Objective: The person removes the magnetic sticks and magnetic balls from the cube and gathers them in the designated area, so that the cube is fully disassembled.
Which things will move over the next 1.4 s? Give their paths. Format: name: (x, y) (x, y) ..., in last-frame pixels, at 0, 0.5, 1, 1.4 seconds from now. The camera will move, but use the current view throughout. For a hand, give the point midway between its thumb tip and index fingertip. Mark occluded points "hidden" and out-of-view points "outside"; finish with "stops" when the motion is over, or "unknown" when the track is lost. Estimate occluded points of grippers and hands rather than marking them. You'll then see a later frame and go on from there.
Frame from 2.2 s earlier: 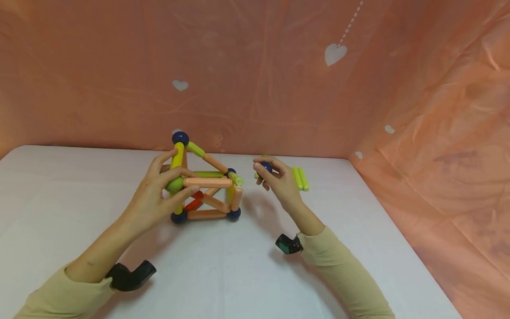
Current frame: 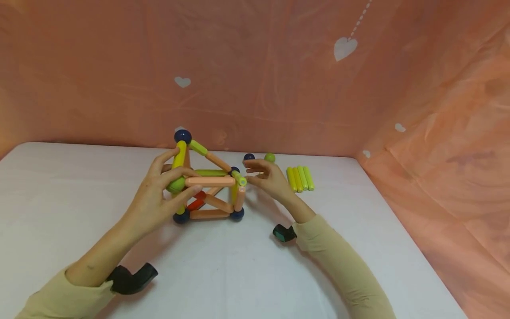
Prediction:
short lime green magnetic stick: (241, 181) (240, 180) (253, 164) (266, 177)
right hand: (242, 170) (236, 180) (250, 170) (265, 179)

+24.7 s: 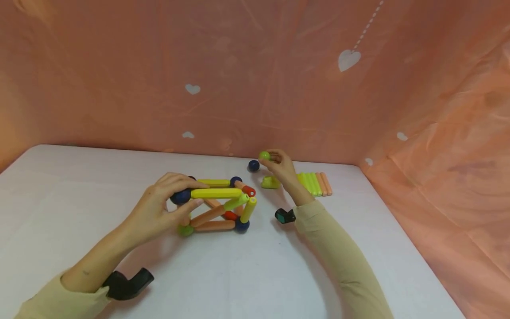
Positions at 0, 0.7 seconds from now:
green magnetic ball: (265, 157) (241, 157)
right hand: (259, 155) (238, 156)

